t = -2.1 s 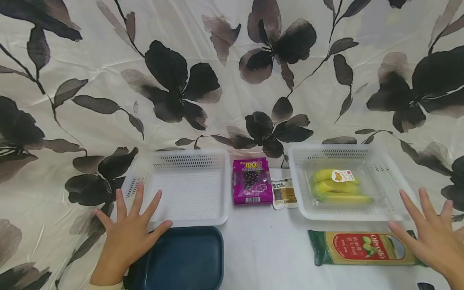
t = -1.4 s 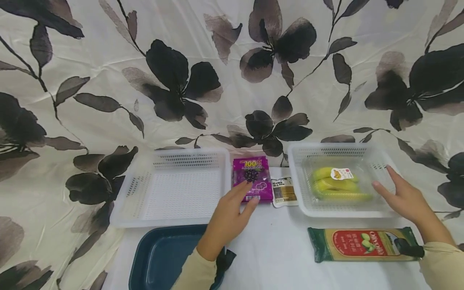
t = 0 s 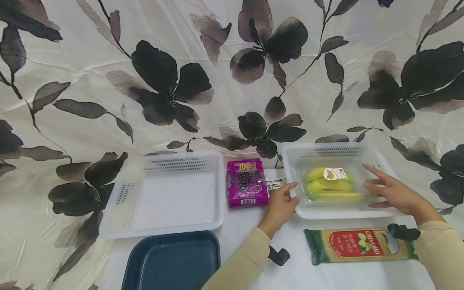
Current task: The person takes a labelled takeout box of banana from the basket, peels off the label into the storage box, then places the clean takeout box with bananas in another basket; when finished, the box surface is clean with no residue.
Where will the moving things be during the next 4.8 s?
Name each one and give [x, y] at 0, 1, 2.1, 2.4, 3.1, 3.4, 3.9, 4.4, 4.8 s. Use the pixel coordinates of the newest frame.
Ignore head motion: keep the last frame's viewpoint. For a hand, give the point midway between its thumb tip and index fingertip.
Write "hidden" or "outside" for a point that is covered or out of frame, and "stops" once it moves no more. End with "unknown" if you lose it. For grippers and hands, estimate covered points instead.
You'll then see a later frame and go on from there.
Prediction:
clear plastic box of bananas: [334, 182] [354, 182] [324, 259] [296, 262] [275, 256] stops
white banana label sticker: [335, 174] [356, 173] [324, 248] [295, 257] [273, 250] stops
left hand: [291, 189] [289, 186] [285, 175] [285, 175] [285, 175] [284, 175] [279, 182] [243, 230] [244, 242]
right hand: [354, 173] [388, 177] [355, 240] [327, 247] [302, 242] [300, 243] [298, 235] [266, 235] [255, 239]

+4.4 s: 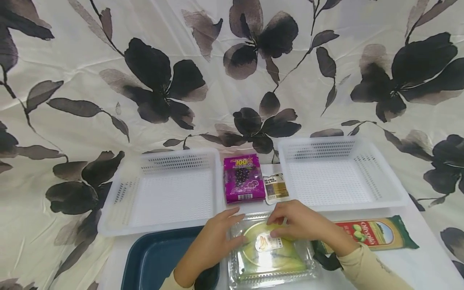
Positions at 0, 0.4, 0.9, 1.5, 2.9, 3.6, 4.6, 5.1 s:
clear plastic box of bananas: [270, 250] [270, 250] [270, 250] [270, 250] [271, 248] [263, 243] [260, 240] [260, 240]
white banana label sticker: [268, 242] [268, 242] [268, 241] [268, 242] [266, 232] [258, 220] [208, 236] [179, 251]
left hand: [240, 225] [241, 236] [239, 233] [240, 235] [242, 235] [237, 231] [128, 235] [120, 244]
right hand: [262, 229] [252, 233] [254, 234] [256, 233] [254, 223] [245, 213] [199, 235] [170, 250]

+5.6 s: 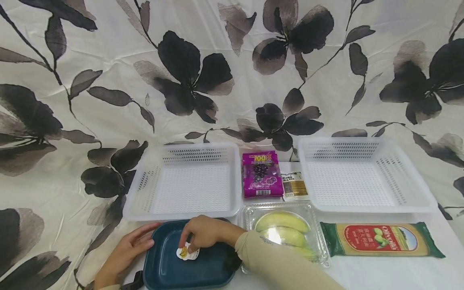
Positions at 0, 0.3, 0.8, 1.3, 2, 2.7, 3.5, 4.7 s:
white banana label sticker: [188, 252] [180, 257] [181, 258] [179, 258] [183, 256] [183, 257] [190, 254] [190, 254]
left hand: [152, 230] [154, 231] [152, 232] [152, 233] [151, 234] [151, 234] [152, 233] [203, 220]
right hand: [180, 248] [176, 249] [175, 248] [177, 253] [178, 252] [182, 250] [193, 254] [316, 221]

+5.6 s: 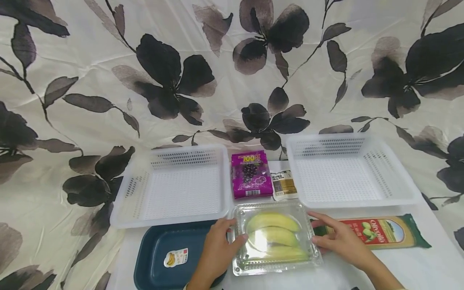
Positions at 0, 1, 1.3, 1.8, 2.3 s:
clear plastic box of bananas: [276, 237] [257, 222] [223, 197] [189, 179] [178, 179]
left hand: [236, 226] [209, 209] [177, 185] [146, 171] [141, 175]
right hand: [301, 223] [288, 203] [256, 181] [213, 164] [198, 166]

